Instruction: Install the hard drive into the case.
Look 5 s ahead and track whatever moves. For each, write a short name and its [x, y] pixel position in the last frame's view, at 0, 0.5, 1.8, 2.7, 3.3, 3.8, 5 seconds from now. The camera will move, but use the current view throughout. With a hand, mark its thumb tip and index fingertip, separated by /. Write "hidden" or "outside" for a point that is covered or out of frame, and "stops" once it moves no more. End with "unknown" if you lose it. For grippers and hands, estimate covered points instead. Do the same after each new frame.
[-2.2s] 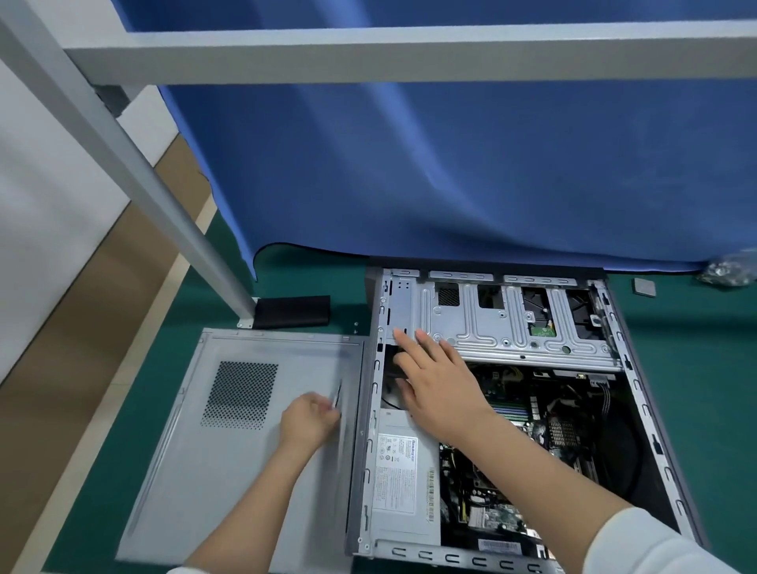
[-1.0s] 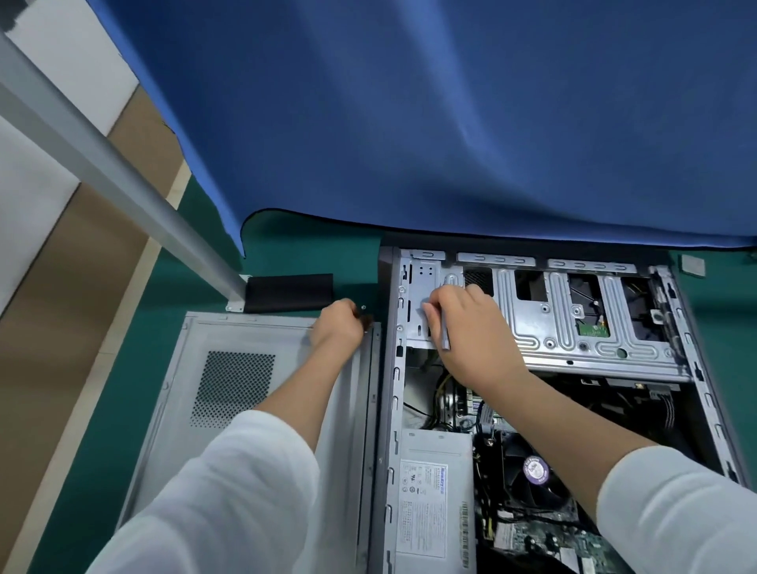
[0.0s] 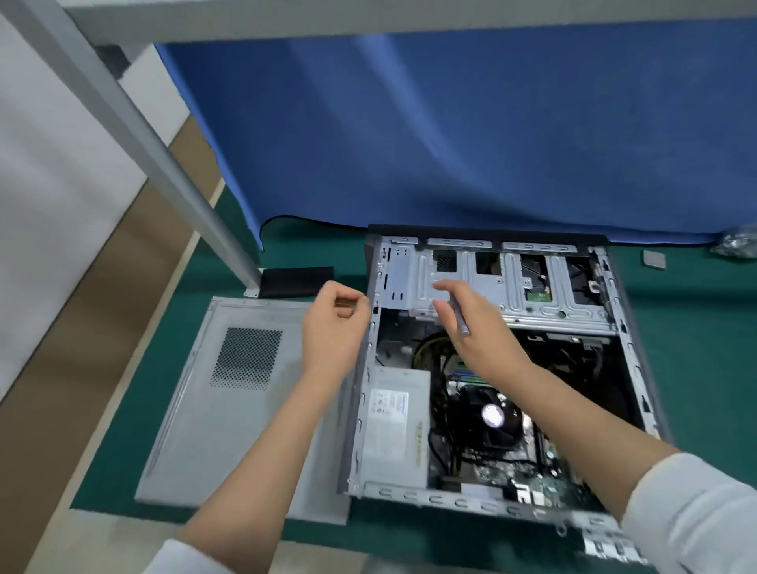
slim silver screwdriver: [458, 315] [655, 517] [656, 532] outside outside outside outside
left hand: [365, 301]/[363, 301] [539, 487]/[548, 499] [563, 504]/[558, 495] outside/[639, 571] outside outside [653, 554]/[654, 552]
right hand: [435, 301]/[430, 287] [604, 512]/[614, 510] [683, 560]/[659, 553] outside outside outside outside

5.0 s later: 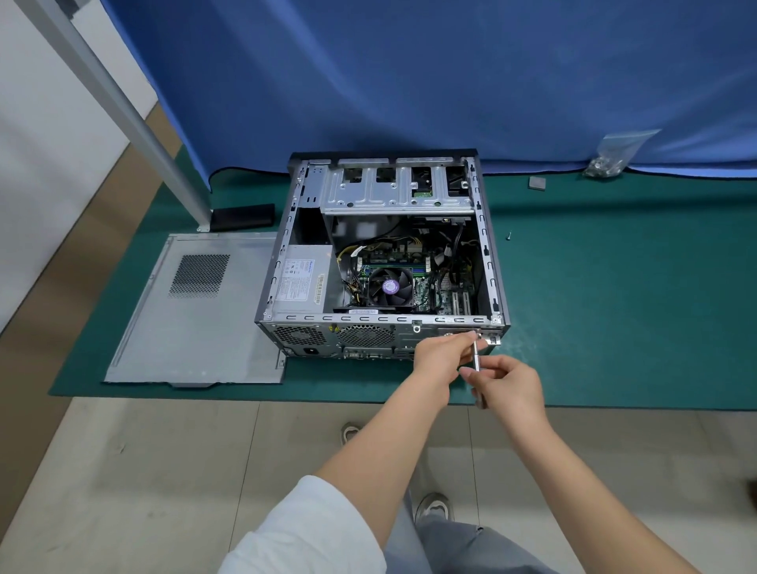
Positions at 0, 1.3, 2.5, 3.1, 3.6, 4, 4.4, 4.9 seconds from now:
slim silver screwdriver: [477, 367] [477, 370] [482, 373] [477, 371] [475, 374] [477, 350] [474, 346] [481, 346]
left hand: [477, 334]/[480, 336] [481, 341]/[482, 346] [489, 344]/[483, 350] [484, 340]/[480, 352] [486, 342]/[481, 355] [464, 326]/[478, 302] [446, 329]/[474, 313] [459, 327]/[477, 305]
right hand: [460, 370]/[469, 366] [470, 369]/[470, 374] [464, 367]/[470, 372] [467, 359]/[459, 373] [464, 367]/[467, 373] [473, 355]/[465, 370] [477, 350]/[468, 362] [484, 344]/[472, 363]

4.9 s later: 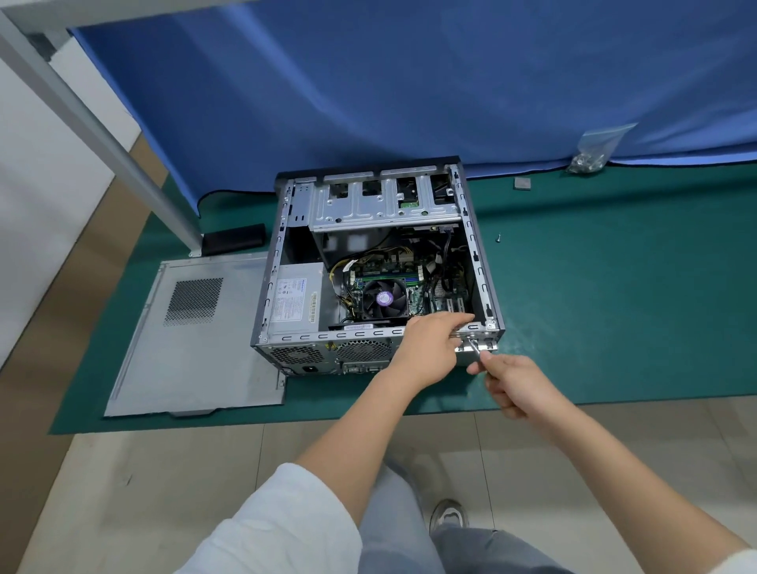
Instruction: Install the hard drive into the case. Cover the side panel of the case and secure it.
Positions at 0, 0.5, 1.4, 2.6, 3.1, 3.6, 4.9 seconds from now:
slim silver screwdriver: [478, 353] [400, 301] [305, 291] [302, 298] [251, 253] [250, 211] [322, 94]
gray vented case side panel: [201, 331] [201, 331] [210, 326] [172, 304] [114, 258] [128, 247] [131, 143]
left hand: [455, 335]/[470, 311] [382, 291]/[382, 286] [218, 403]/[216, 400] [140, 375]/[147, 368] [96, 259]/[101, 247] [140, 222]/[139, 225] outside
right hand: [480, 350]/[470, 370] [397, 307]/[401, 302] [303, 301]/[285, 277] [302, 309]/[282, 278] [220, 253]/[228, 229] [225, 201]/[226, 196] [296, 72]/[305, 59]

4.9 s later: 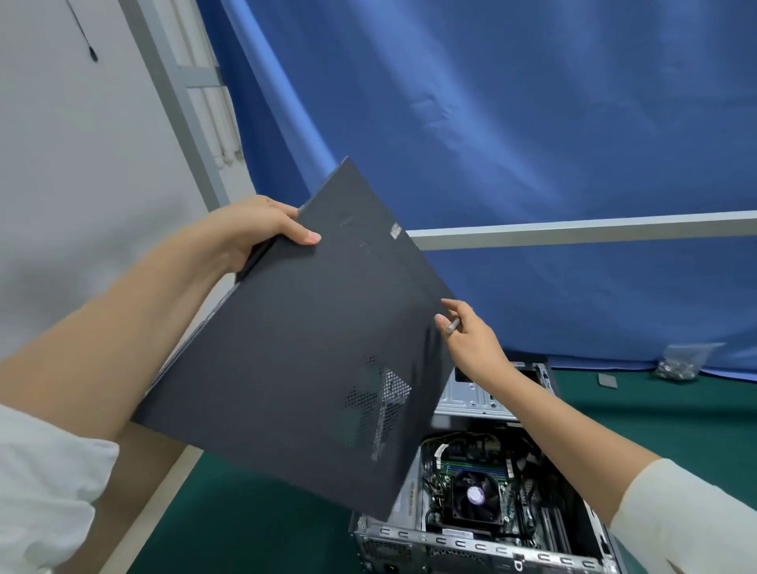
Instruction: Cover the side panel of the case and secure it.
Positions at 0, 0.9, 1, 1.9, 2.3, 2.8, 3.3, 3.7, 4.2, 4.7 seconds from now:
slim silver screwdriver: [453, 325] [486, 399] [481, 402] [484, 436] [509, 455] [611, 442] [602, 469] [597, 481] [531, 530] [547, 544]
gray vented case side panel: [317, 349] [414, 426] [423, 423] [462, 402] [474, 409] [480, 424] [471, 443] [470, 450] [470, 450] [475, 460]
left hand: [317, 247]/[326, 239] [350, 401]/[353, 393] [362, 409]/[362, 402] [384, 413]/[383, 425] [372, 395]/[385, 409] [388, 421]/[401, 438] [377, 453]/[363, 480] [391, 468]/[366, 474] [390, 547]/[424, 474] [389, 561]/[432, 490]
right hand: [438, 313]/[441, 300] [472, 401]/[483, 387] [462, 408]/[471, 394] [493, 473]/[465, 432] [528, 484]/[483, 447] [566, 438]/[604, 444] [573, 474]/[595, 466] [566, 485]/[584, 476] [551, 571]/[521, 525] outside/[543, 553]

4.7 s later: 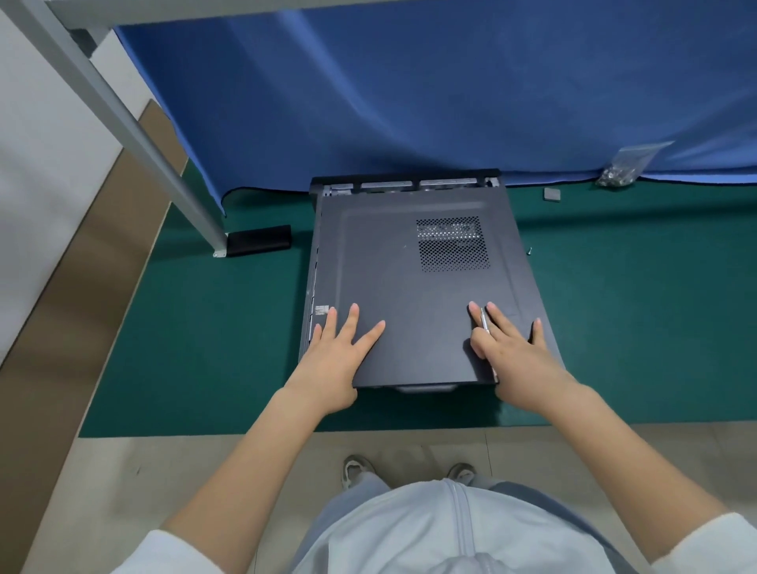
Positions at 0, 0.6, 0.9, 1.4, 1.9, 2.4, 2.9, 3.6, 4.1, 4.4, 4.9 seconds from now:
slim silver screwdriver: [488, 343] [492, 354] [490, 357] [487, 359] [485, 338] [504, 341] [503, 336] [492, 309] [497, 328] [498, 334] [514, 339]
gray vented case side panel: [423, 282] [424, 286] [420, 289] [419, 294] [421, 278] [420, 281] [424, 289] [417, 266] [419, 279] [418, 277] [421, 284]
left hand: [343, 379]/[380, 315] [337, 377]/[380, 318] [334, 385]/[375, 325] [340, 394]/[377, 332] [339, 375]/[376, 314] [335, 381]/[377, 322] [333, 386]/[379, 331] [331, 358]/[375, 305] [333, 378]/[377, 323] [331, 379]/[368, 319] [367, 381]/[338, 323]
right hand: [510, 367]/[485, 351] [511, 380]/[489, 362] [501, 387]/[485, 371] [500, 390]/[482, 369] [507, 364]/[477, 341] [521, 370]/[497, 345] [529, 377]/[497, 346] [509, 353]/[488, 319] [518, 372]/[491, 337] [508, 373]/[492, 344] [480, 394]/[497, 310]

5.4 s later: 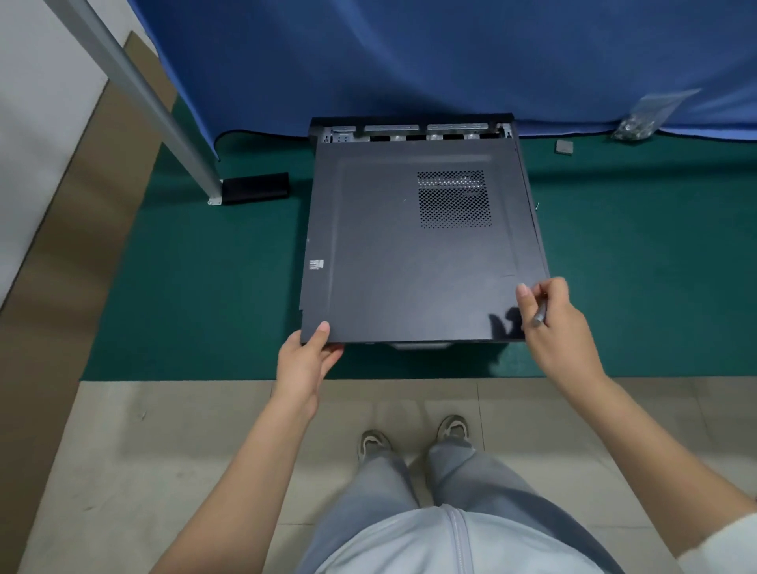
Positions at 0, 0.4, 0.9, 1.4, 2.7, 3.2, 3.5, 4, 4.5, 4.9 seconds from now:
slim silver screwdriver: [542, 311] [558, 313] [555, 332] [549, 304] [517, 325] [510, 301] [510, 297] [506, 293] [509, 296] [523, 325]
gray vented case side panel: [422, 236] [422, 236] [424, 254] [425, 235] [425, 237] [425, 218] [425, 216] [423, 212] [424, 215] [427, 240]
left hand: [326, 325]/[326, 321] [308, 314]/[320, 320] [308, 334]/[319, 341] [324, 305]/[310, 322] [340, 337]/[362, 281] [341, 315]/[363, 258] [341, 313]/[363, 256] [340, 311]/[362, 254] [335, 308]/[361, 252] [346, 342]/[369, 283]
right hand: [518, 289]/[531, 304] [541, 304]/[556, 307] [540, 326]/[550, 321] [537, 299]/[545, 307] [528, 336]/[504, 306] [529, 312]/[499, 280] [529, 308]/[500, 279] [525, 305]/[497, 274] [531, 309]/[499, 283] [538, 337]/[510, 310]

